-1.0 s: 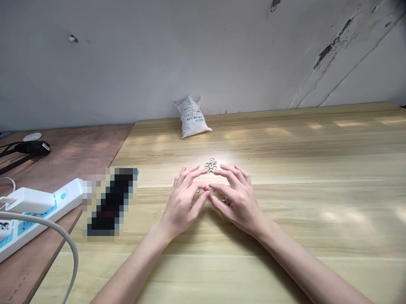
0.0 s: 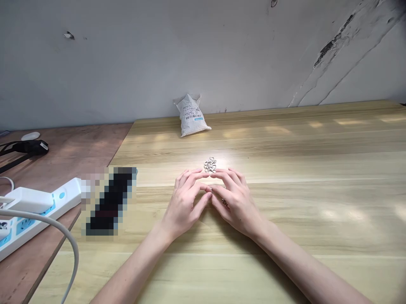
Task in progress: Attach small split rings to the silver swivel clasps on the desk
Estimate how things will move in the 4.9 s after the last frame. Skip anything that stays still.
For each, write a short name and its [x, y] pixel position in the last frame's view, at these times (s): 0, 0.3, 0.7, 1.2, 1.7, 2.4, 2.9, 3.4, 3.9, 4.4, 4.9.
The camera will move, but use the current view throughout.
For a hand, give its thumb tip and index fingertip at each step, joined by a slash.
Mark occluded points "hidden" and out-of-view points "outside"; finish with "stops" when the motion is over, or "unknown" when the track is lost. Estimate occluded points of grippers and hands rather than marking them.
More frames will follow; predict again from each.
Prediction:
small metal split ring: hidden hidden hidden [208, 189] [207, 192] [198, 192] stops
left hand: [208, 193]/[211, 193] [208, 193]/[211, 188] [208, 193]/[210, 190] [208, 193]/[210, 192] [210, 195]/[211, 195] [199, 194]/[197, 189] [185, 180]/[185, 179] [202, 194]/[203, 174] [210, 206]/[214, 180] [194, 198]/[196, 197] [193, 200]/[192, 194]
right hand: [214, 192]/[206, 189] [215, 192]/[206, 190] [215, 192]/[208, 193] [214, 194]/[207, 193] [214, 196]/[210, 201] [213, 194]/[213, 199] [213, 193]/[213, 198] [214, 193]/[213, 198] stops

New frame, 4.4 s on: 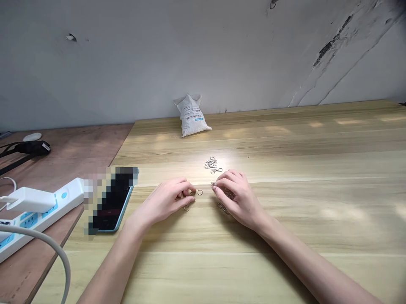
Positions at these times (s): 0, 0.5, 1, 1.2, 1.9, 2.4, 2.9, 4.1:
silver swivel clasp: [214, 186] [213, 186] [213, 186] [213, 187] [211, 193] [210, 194] [211, 193] [211, 197]
small metal split ring: hidden [186, 208] [189, 201] [191, 199] [201, 193] [207, 192] [208, 192] [209, 196]
left hand: [195, 197]/[197, 197] [194, 199]/[193, 193] [190, 196]/[189, 201] [191, 196]/[190, 200] [199, 193]/[201, 194] [206, 191]/[209, 192] [204, 192]/[204, 195] [208, 195]/[208, 199]
right hand: [217, 187]/[215, 194] [216, 188]/[215, 194] [216, 189]/[216, 194] [216, 189]/[215, 194] [215, 194]/[213, 200] [214, 197]/[213, 203] [214, 195]/[219, 204] [213, 198]/[220, 208]

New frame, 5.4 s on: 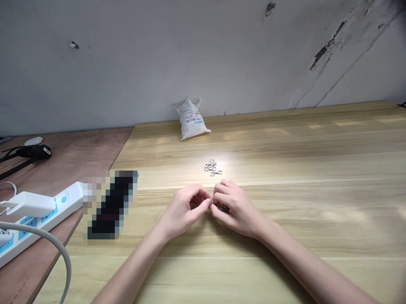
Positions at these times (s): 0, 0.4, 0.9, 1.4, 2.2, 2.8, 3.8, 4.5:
silver swivel clasp: hidden hidden hidden hidden hidden [211, 200] [212, 191] [212, 195]
small metal split ring: hidden hidden hidden hidden hidden [209, 198] [198, 219] [198, 219]
left hand: [210, 200]/[209, 204] [210, 200]/[209, 204] [211, 200]/[210, 205] [211, 200]/[210, 205] [211, 200]/[209, 206] [208, 197]/[208, 202] [201, 193]/[203, 195] [207, 195]/[208, 198]
right hand: [213, 203]/[220, 212] [213, 204]/[220, 213] [213, 204]/[220, 213] [213, 203]/[220, 213] [213, 204]/[219, 214] [213, 201]/[219, 209] [216, 193]/[215, 199] [215, 198]/[211, 201]

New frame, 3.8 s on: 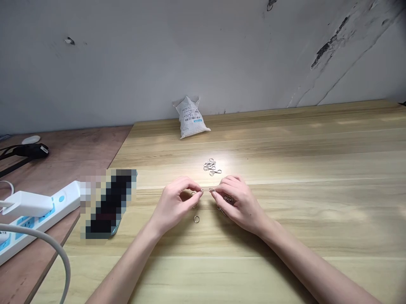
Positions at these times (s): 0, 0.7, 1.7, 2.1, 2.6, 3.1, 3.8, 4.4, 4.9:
silver swivel clasp: [211, 191] [211, 194] [213, 194] [212, 195] [212, 195] [211, 195] [210, 198] [209, 200] [215, 191]
small metal split ring: [203, 191] [208, 193] [210, 194] [210, 195] [210, 195] [210, 196] [208, 198] [207, 200] [210, 197]
left hand: [200, 192]/[202, 194] [206, 195]/[207, 197] [206, 196]/[208, 198] [206, 196]/[208, 198] [207, 197]/[209, 199] [209, 198]/[211, 199] [208, 198]/[209, 196] [204, 195]/[207, 202] [194, 201]/[194, 199]
right hand: [215, 193]/[214, 199] [214, 197]/[210, 201] [217, 195]/[218, 201] [216, 199]/[214, 204] [215, 194]/[211, 196] [213, 197]/[209, 200] [213, 198]/[204, 199] [211, 198]/[214, 209] [218, 189]/[217, 192]

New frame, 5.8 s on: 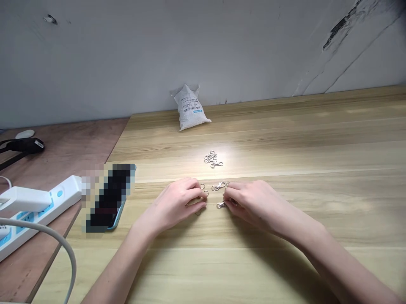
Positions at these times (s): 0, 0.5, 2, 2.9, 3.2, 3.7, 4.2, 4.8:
small metal split ring: [206, 193] [207, 193] [207, 190] [205, 189] [206, 186] [208, 187] [209, 186] [207, 183]
silver swivel clasp: [224, 198] [222, 197] [226, 175] [221, 173] [221, 173] [233, 164] [230, 167] [216, 183]
left hand: [204, 201]/[207, 200] [205, 192]/[203, 199] [205, 190]/[204, 192] [203, 190]/[203, 194] [203, 190]/[207, 183] [205, 191]/[208, 191] [206, 188]/[210, 187] [205, 186]/[208, 186]
right hand: [233, 197]/[237, 206] [227, 195]/[234, 204] [230, 178]/[230, 180] [224, 174]/[223, 179] [224, 176]/[223, 179] [234, 164]/[234, 169] [232, 166]/[233, 171] [220, 187]/[217, 189]

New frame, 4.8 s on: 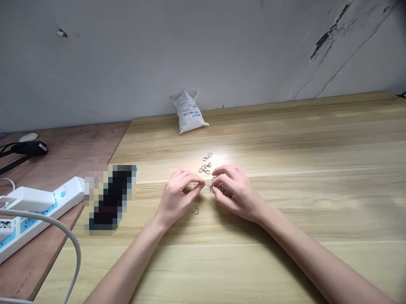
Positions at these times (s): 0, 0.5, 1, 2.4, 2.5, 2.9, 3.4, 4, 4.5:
left hand: [202, 185]/[206, 185] [204, 187]/[210, 185] [204, 186]/[206, 188] [209, 189]/[209, 190] [210, 188]/[211, 190] [208, 188]/[207, 184] [199, 184]/[202, 189] stops
right hand: [217, 187]/[214, 189] [215, 188]/[213, 189] [217, 187]/[215, 188] [209, 189]/[207, 182] [211, 187]/[206, 183] [211, 188]/[201, 186] [213, 191]/[211, 196] [218, 189]/[216, 190] [236, 190]/[238, 192]

